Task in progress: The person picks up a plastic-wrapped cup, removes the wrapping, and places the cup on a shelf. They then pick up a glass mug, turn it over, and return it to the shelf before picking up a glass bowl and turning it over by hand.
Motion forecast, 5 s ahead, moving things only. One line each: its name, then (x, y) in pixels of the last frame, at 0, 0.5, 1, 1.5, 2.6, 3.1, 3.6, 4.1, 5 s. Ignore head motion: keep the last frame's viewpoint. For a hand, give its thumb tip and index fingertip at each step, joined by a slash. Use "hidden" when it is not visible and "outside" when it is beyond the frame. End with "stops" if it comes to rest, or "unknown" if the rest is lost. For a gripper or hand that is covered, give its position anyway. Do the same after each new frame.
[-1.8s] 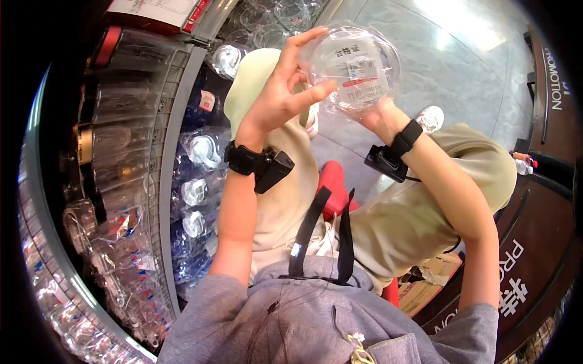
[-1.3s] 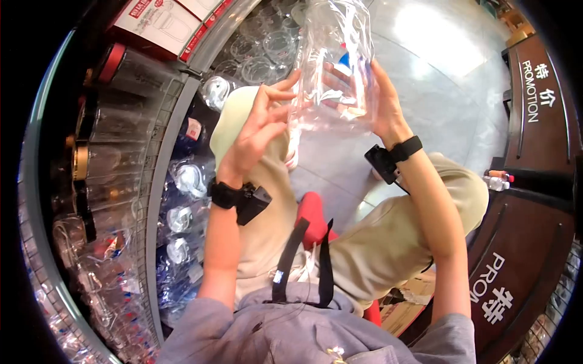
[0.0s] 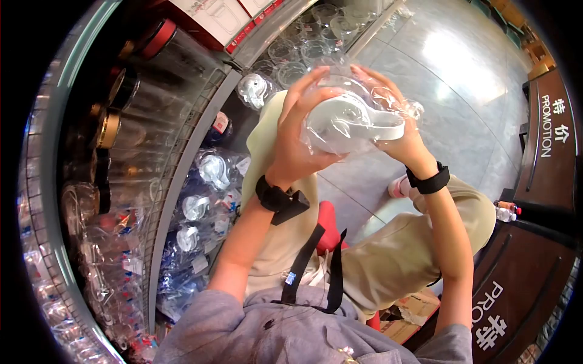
plastic-wrapped clear cup with white lid: (351, 114) (298, 173) (248, 136) (246, 128) (259, 126) (244, 132) (251, 126) stops
left hand: (356, 147)/(339, 90) (294, 209)/(254, 145) (255, 148)/(224, 135) (253, 133)/(225, 125) (258, 135)/(237, 116) (239, 141)/(217, 126) (247, 122)/(227, 103) (248, 127)/(227, 104) (249, 121)/(228, 102)
right hand: (355, 124)/(354, 76) (369, 102)/(368, 84) (357, 97)/(353, 91) (348, 98)/(344, 96) (277, 116)/(266, 100) (266, 102)/(248, 93) (268, 89)/(251, 80) (260, 95)/(247, 77) (266, 84)/(253, 72)

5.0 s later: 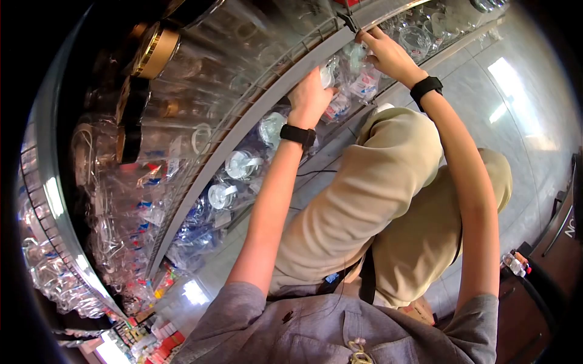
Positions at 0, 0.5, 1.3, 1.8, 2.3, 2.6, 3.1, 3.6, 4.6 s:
plastic-wrapped clear cup with white lid: (272, 130) (272, 130) (290, 132) (295, 129) (296, 120) stops
left hand: (339, 88)/(318, 58) (337, 121)/(327, 89) (288, 144)/(267, 120) (295, 133)/(278, 98) (295, 111)/(257, 99) (303, 143)/(272, 118) outside outside (434, 314)/(449, 322)
right hand: (369, 56)/(360, 37) (406, 65)/(394, 47) (461, 121)/(467, 88) (465, 127)/(465, 85) (474, 136)/(470, 94) (472, 136)/(467, 105) (461, 132)/(457, 113) (463, 136)/(459, 125) (458, 136)/(454, 123)

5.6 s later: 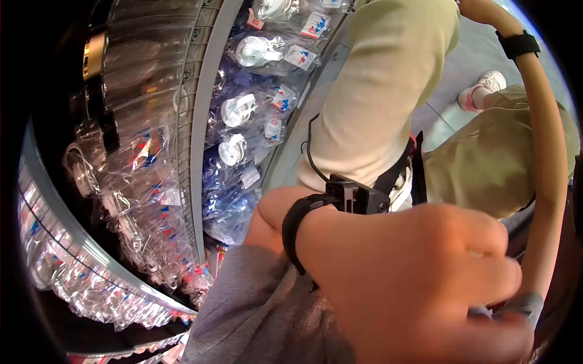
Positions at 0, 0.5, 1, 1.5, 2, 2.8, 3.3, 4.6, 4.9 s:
plastic-wrapped bluish cup with white lid: (254, 106) (254, 106) (257, 110) (266, 97) (262, 98) (246, 96) stops
left hand: (449, 276)/(469, 274) (259, 114)/(229, 91) (260, 125)/(231, 99) (263, 109)/(233, 90) (258, 110)/(229, 86) (247, 147)/(213, 124) (253, 140)/(223, 129) unknown
right hand: (443, 1)/outside (449, 9)/outside (451, 13)/(444, 3) (452, 15)/(445, 5) (448, 16)/(441, 6) (443, 16)/(437, 7) (441, 17)/(434, 8) (449, 26)/(449, 16) (439, 44)/(439, 33)

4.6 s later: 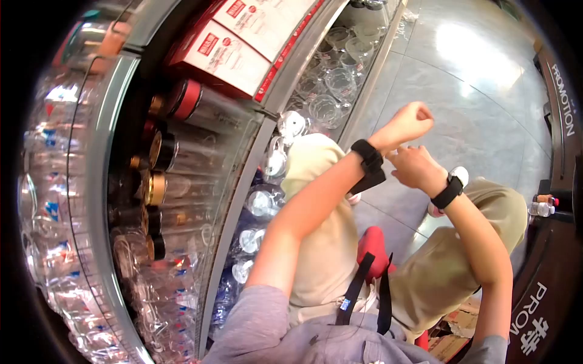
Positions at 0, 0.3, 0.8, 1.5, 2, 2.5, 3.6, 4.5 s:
glass mug with red label: (324, 112) (324, 112) (324, 112) (324, 112) (324, 112) (324, 112) (326, 112) (331, 96)
left hand: (437, 127)/(437, 125) (424, 163)/(422, 160) (415, 177)/(417, 170) (442, 168)/(442, 164) (446, 122)/(442, 115) (455, 139)/(450, 131) (435, 86)/(430, 90) (413, 66)/(410, 67)
right hand: (396, 172)/(397, 160) (390, 190)/(391, 178) (390, 199)/(384, 189) (375, 186)/(365, 181) (399, 149)/(393, 150) (404, 158)/(394, 150) (342, 112)/(339, 102) (348, 104)/(352, 102)

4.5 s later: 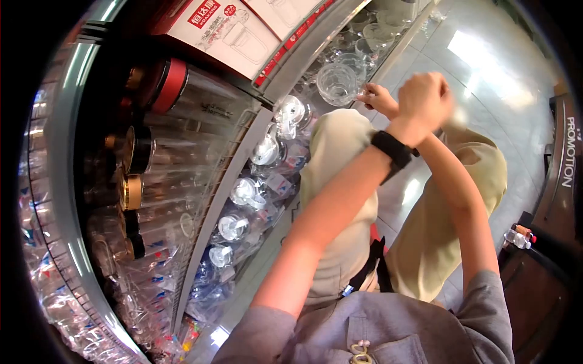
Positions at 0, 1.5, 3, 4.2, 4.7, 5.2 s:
glass mug with red label: (338, 85) (466, 81) (462, 103) stops
left hand: (448, 92)/(443, 90) (478, 81)/(466, 66) (483, 111)/(467, 86) (476, 99)/(462, 83) stops
right hand: (356, 97)/(360, 95) (493, 81)/(478, 93) (467, 110)/(463, 110) (462, 106)/(458, 103) stops

